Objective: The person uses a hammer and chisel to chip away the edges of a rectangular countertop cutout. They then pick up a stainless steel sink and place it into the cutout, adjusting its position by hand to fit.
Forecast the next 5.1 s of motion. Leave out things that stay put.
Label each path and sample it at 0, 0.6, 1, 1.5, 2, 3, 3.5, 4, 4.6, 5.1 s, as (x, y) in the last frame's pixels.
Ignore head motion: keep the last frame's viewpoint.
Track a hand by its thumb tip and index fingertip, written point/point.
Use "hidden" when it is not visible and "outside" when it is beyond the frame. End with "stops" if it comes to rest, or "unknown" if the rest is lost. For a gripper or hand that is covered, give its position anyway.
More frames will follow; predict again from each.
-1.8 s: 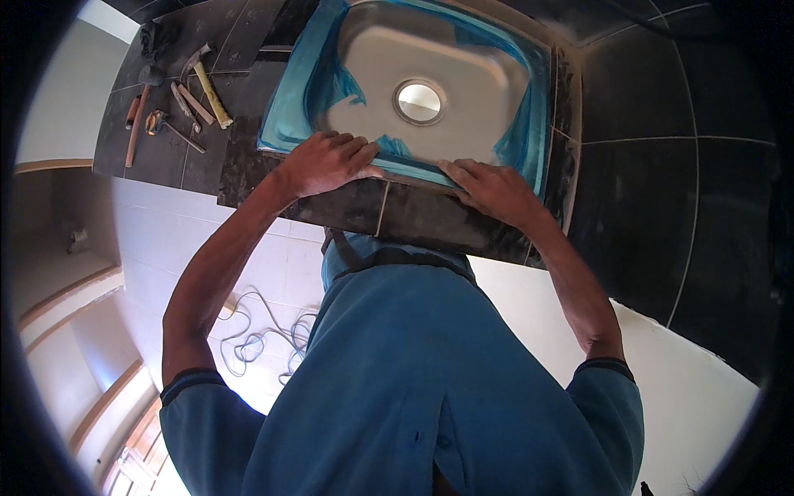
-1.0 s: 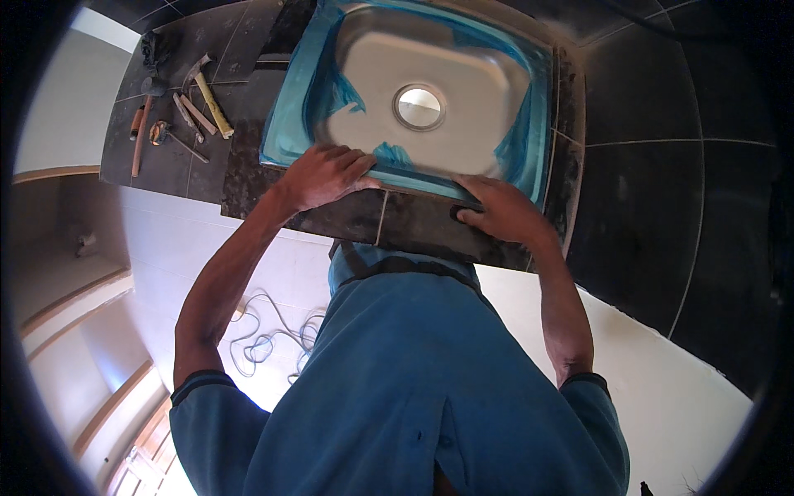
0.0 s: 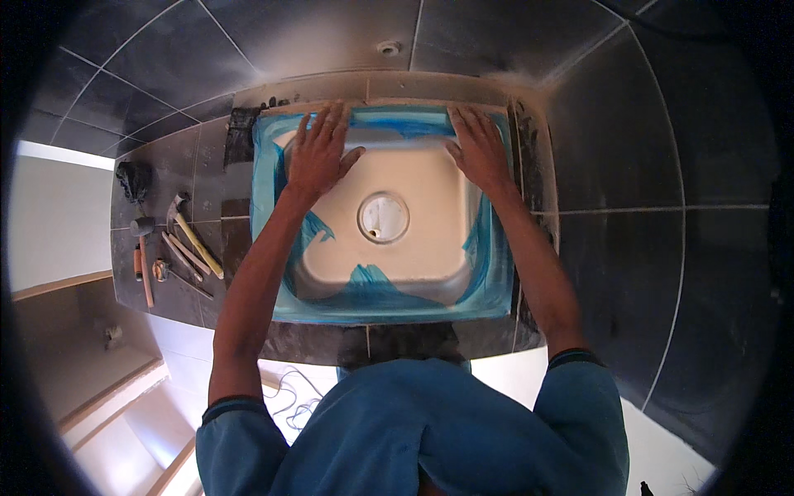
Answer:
left hand: (356, 144)/(350, 112) (352, 133)/(351, 104) (342, 132)/(336, 105) (343, 129)/(337, 103) (280, 194)/(250, 166) (293, 148)/(263, 119) (302, 149)/(264, 113) (302, 148)/(270, 113) (296, 144)/(268, 113) (284, 172)/(262, 141)
right hand: (455, 142)/(462, 112) (453, 135)/(459, 107) (451, 135)/(458, 109) (454, 135)/(459, 108) (499, 218)/(531, 198) (488, 155)/(521, 132) (485, 152)/(514, 129) (489, 156)/(507, 133) (491, 164)/(514, 142) (493, 196)/(515, 168)

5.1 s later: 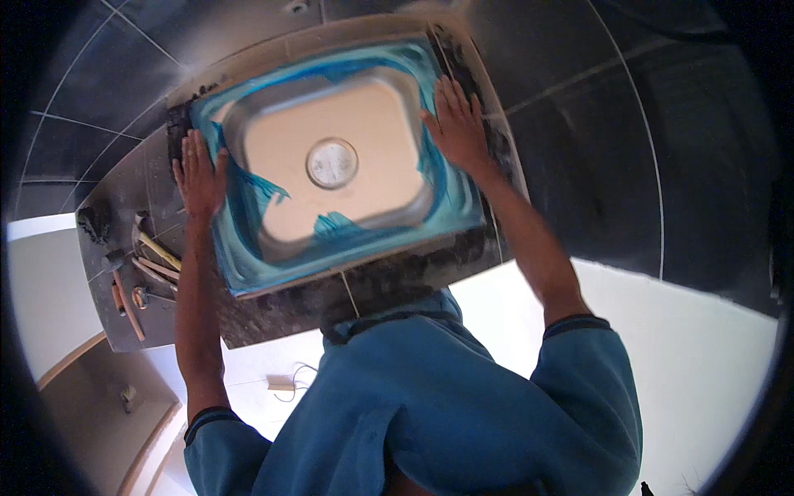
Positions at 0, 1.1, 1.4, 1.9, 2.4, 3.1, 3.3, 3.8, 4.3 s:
stainless steel sink with blue film: (333, 162) (321, 169) (321, 169) (321, 169) (321, 168) (301, 176) (302, 179) (288, 189) (294, 182)
left hand: (223, 156)/(197, 135) (261, 312)/(241, 290) (254, 306)/(232, 290) (250, 309)/(237, 291) (252, 309)/(237, 290) (256, 310)/(241, 293) (251, 309)/(233, 293) (221, 298)/(234, 274) (253, 254)/(278, 246)
right hand: (427, 113)/(442, 82) (485, 218)/(505, 175) (484, 213)/(502, 172) (479, 211)/(497, 173) (276, 251)/(280, 234) (284, 282)/(294, 243) (289, 280)/(295, 243) (286, 281)/(288, 247) (284, 279)/(289, 250)

